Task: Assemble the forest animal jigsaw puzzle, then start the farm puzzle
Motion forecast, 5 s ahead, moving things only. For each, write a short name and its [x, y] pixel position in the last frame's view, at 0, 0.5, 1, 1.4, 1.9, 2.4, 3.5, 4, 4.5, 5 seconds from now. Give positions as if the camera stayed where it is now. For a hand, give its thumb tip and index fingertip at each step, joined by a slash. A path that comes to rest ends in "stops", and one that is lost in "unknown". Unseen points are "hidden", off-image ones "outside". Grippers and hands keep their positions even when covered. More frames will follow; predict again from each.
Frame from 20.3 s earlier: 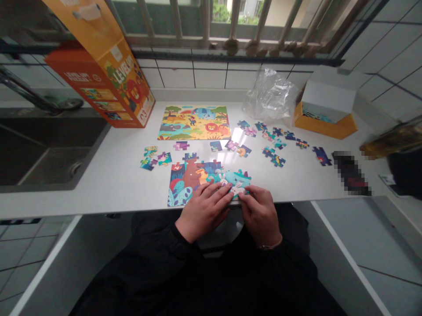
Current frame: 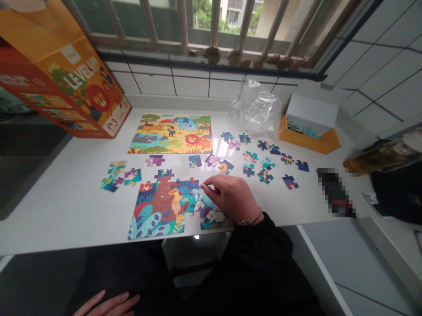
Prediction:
purple and teal puzzle piece: [133, 176] [133, 176] [133, 176] [133, 176] [130, 175] [129, 174] [199, 215] [201, 217] stops
right hand: [203, 187]/[206, 189] [209, 182]/[211, 185] [210, 181]/[212, 185] [215, 179]/[215, 182] stops

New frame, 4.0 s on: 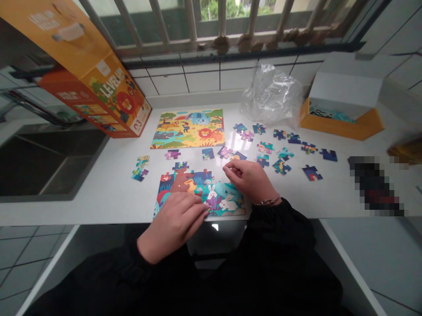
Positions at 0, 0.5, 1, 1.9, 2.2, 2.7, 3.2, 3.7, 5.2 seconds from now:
yellow and green leafy puzzle piece: [142, 162] [142, 162] [142, 162] [142, 162] [142, 162] [142, 162] [143, 157] [232, 185] [249, 206]
left hand: [203, 216]/[207, 210] [210, 225]/[214, 207] [211, 232]/[218, 210] [192, 226]/[207, 211] [172, 227]/[181, 208] [138, 158]/[129, 151] [147, 158]/[140, 157] [230, 187]/[227, 181] [243, 214]/[247, 199]
right hand: [226, 170]/[226, 173] [226, 170]/[226, 173] [226, 169]/[226, 173] [280, 150]/[279, 153] [291, 150]/[289, 152] [287, 150]/[284, 151] [280, 149]/[277, 150] [244, 181]/[241, 168] [249, 199]/[253, 200]

